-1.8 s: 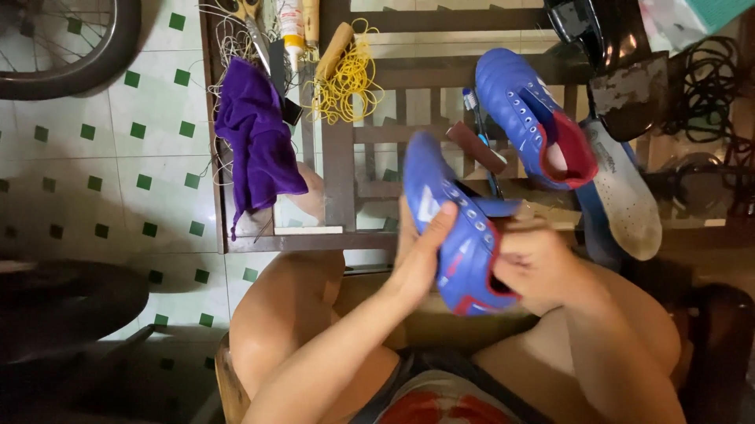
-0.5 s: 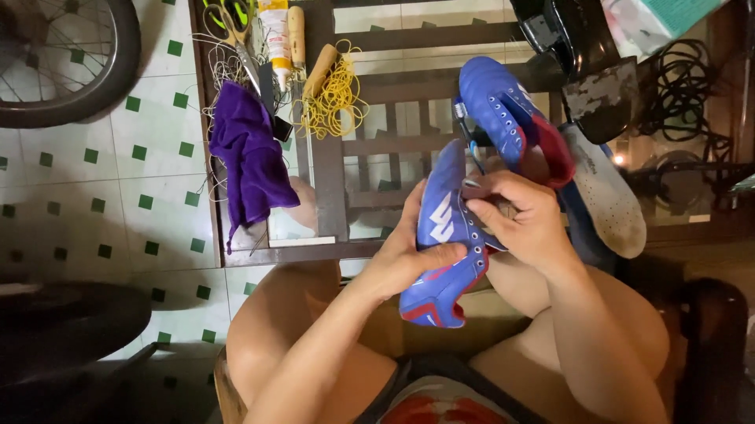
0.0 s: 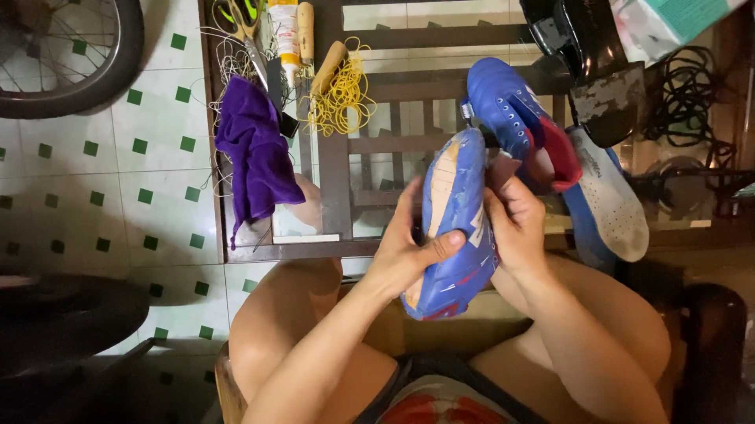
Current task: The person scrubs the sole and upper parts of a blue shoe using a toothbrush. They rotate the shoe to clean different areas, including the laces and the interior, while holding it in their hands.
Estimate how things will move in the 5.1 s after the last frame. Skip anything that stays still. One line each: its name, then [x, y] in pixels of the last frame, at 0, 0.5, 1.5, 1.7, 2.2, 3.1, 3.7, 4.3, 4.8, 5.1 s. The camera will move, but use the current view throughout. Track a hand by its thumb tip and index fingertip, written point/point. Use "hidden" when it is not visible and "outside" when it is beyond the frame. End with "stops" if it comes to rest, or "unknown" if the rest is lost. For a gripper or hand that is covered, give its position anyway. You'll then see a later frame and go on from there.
blue soccer shoe with plain tan underside: [449, 226] [455, 230] [453, 247] [452, 245] [457, 247] [455, 250] [453, 239] [450, 236] [458, 223] [456, 221]
small brown piece of sandpaper: [501, 168] [521, 169] [506, 203] [485, 229] [512, 187] [489, 189] [531, 174] [506, 214] [527, 189] [522, 193]
left hand: [464, 234]/[431, 178] [480, 244]/[454, 210] [463, 254]/[455, 219] [462, 257]/[458, 218] [464, 258]/[460, 221] [463, 261]/[464, 227] [460, 249]/[456, 212] [447, 248]/[450, 215] [451, 247]/[453, 202] [450, 246]/[451, 203]
right hand: [479, 189]/[470, 188] [504, 180]/[506, 164] [510, 184]/[504, 191] [479, 206]/[482, 218] [496, 175]/[508, 175] [480, 174]/[488, 178] [558, 165]/[535, 166] [502, 193]/[525, 182] [569, 193]/[534, 184] [561, 194]/[531, 183]

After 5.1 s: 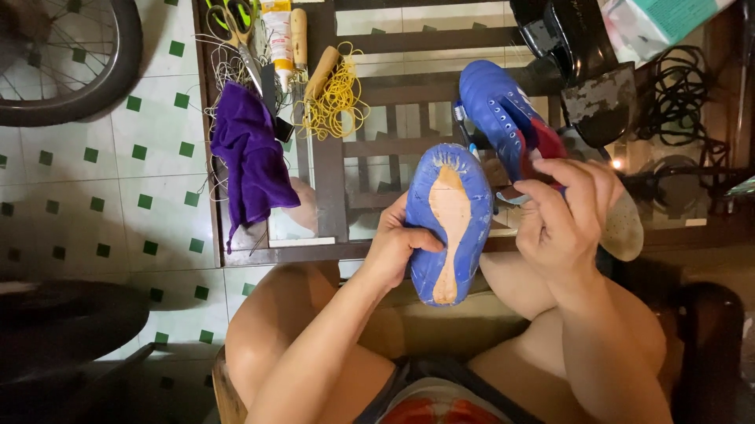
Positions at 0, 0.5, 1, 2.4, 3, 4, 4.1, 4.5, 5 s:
blue soccer shoe with plain tan underside: [448, 223] [448, 224] [446, 222] [447, 222] [447, 223] [447, 223] [447, 223] [431, 216] [416, 212]
small brown piece of sandpaper: [511, 194] [506, 195] [505, 195] [501, 198] [500, 198] [499, 199] [499, 199] [580, 170] hidden
left hand: [442, 248]/[444, 205] [442, 247]/[443, 205] [440, 247]/[441, 205] [447, 248]/[442, 205] [446, 248]/[443, 204] [447, 248]/[444, 204] [447, 249]/[443, 205] [422, 229]/[420, 203] [411, 221]/[406, 199]
right hand: [550, 195]/[521, 185] [530, 192]/[513, 187] [523, 193]/[511, 188] [513, 196]/[504, 191] [513, 194]/[502, 192] [511, 194]/[499, 194] [511, 194]/[499, 193] [579, 179]/[578, 170] [533, 159]/[537, 147]

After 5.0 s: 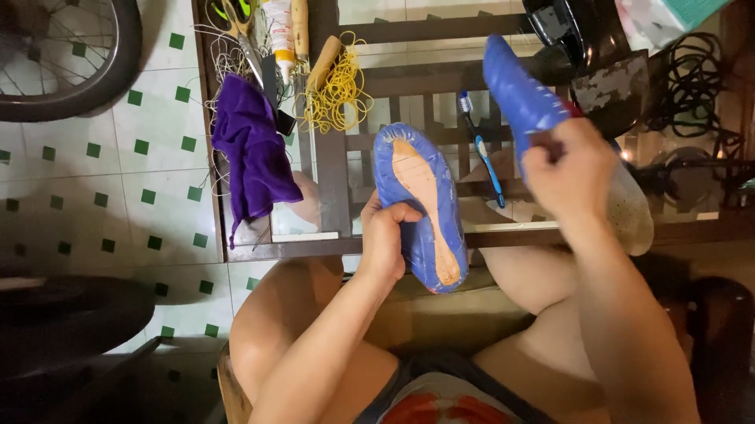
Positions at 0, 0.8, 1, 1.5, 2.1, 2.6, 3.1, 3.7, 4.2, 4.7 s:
blue soccer shoe with red-printed underside: [528, 106] [557, 136] [554, 140] [542, 158] [537, 160] stops
left hand: [415, 217]/[410, 195] [416, 218]/[408, 196] [415, 219]/[408, 197] [414, 219]/[409, 194] [415, 219]/[406, 197] [415, 219]/[409, 196] [416, 221]/[409, 197] [419, 223]/[414, 192] [419, 226]/[413, 208] [419, 226]/[413, 210]
right hand: [540, 153]/[545, 141] [655, 160]/[641, 164] [653, 160]/[638, 166] [641, 168]/[652, 185] [638, 169]/[648, 185] [637, 171]/[651, 183] [635, 171]/[648, 186] [634, 173]/[645, 184] [636, 172]/[648, 187] [632, 171]/[625, 179]

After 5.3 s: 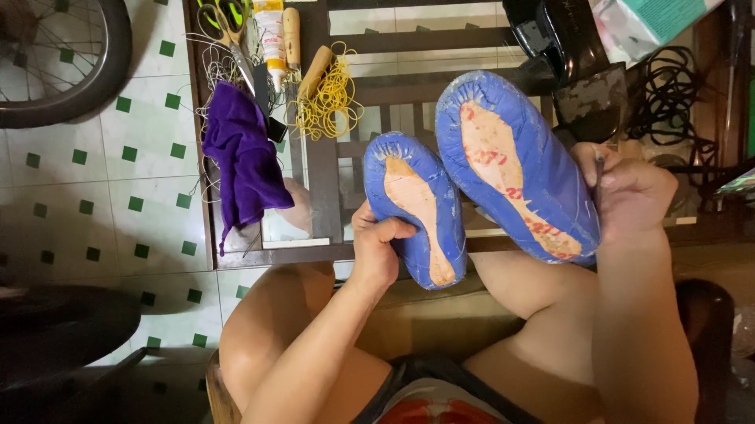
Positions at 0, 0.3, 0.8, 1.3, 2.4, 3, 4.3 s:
blue soccer shoe with plain tan underside: [415, 210] [416, 209] [416, 209] [445, 237] [448, 245] [447, 243] [438, 203]
blue soccer shoe with red-printed underside: [517, 166] [521, 154] [510, 114] stops
small brown piece of sandpaper: [599, 164] [579, 175] [545, 195] [512, 214] [483, 206] [494, 224] [479, 206]
left hand: [410, 231]/[404, 215] [409, 230]/[404, 210] [396, 220]/[391, 195] [426, 209]/[439, 189] [479, 262]/[460, 204] [477, 258]/[458, 201] [431, 243]/[400, 178]
right hand: [611, 177]/[595, 181] [613, 168]/[605, 182] [517, 175]/[525, 166] [505, 237]/[496, 234] [492, 189]/[482, 193] [478, 202]/[479, 205] [498, 192]/[485, 195]

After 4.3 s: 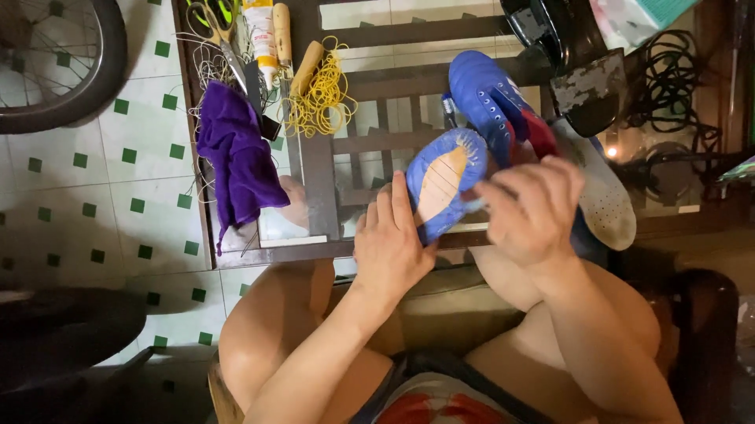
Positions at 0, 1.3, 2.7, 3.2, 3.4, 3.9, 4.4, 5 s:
blue soccer shoe with plain tan underside: [434, 198] [425, 199] [432, 198] [453, 206] [452, 221] [445, 244] [436, 269] [432, 267]
small brown piece of sandpaper: [474, 200] [498, 169] [489, 211] [502, 202] [510, 201] [505, 199] [505, 182] [468, 234]
left hand: [429, 239]/[395, 173] [411, 226]/[401, 172] [427, 231]/[406, 173] [449, 229]/[417, 175] [452, 225]/[446, 207] [446, 220]/[457, 205] [420, 228]/[478, 233] [415, 232]/[473, 228]
right hand: [493, 186]/[480, 189] [506, 153]/[500, 160] [494, 221]/[490, 218] [495, 190]/[490, 180] [506, 187]/[501, 180] [501, 192]/[493, 186] [504, 185]/[492, 178] [495, 221]/[473, 222]

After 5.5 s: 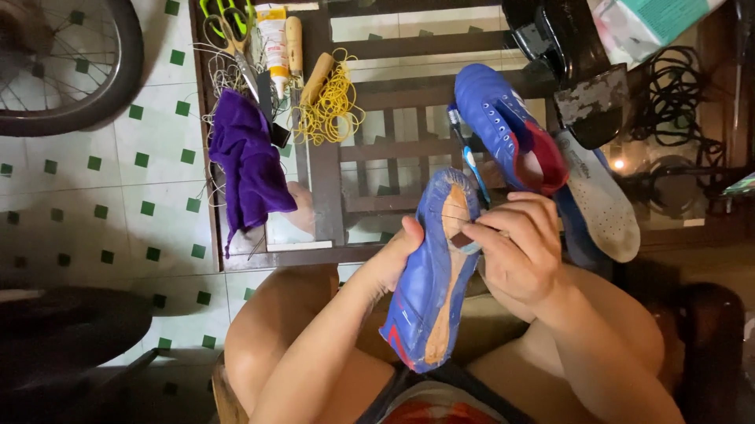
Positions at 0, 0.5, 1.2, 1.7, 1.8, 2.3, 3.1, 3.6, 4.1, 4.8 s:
blue soccer shoe with plain tan underside: [433, 271] [433, 276] [435, 282] [426, 277] [427, 280] [432, 277] [431, 266] [425, 259] stops
small brown piece of sandpaper: [465, 240] [488, 213] [494, 199] [461, 256] [467, 243] [490, 220] [471, 257] [462, 257] [483, 218] [451, 311]
left hand: [416, 222]/[467, 222] [437, 201]/[463, 240] [444, 214]/[469, 251] [452, 208]/[469, 251] [460, 207]/[468, 251] [457, 203]/[467, 248] [415, 195]/[458, 223] [411, 184]/[452, 209] [404, 180]/[449, 195] [404, 185]/[459, 209]
right hand: [483, 229]/[464, 230] [481, 209]/[506, 199] [482, 192]/[511, 177] [452, 234]/[468, 235] [458, 225]/[477, 218] [480, 210]/[507, 196] [471, 235]/[477, 238] [458, 240]/[473, 233] [476, 213]/[499, 190] [462, 302]/[464, 299]

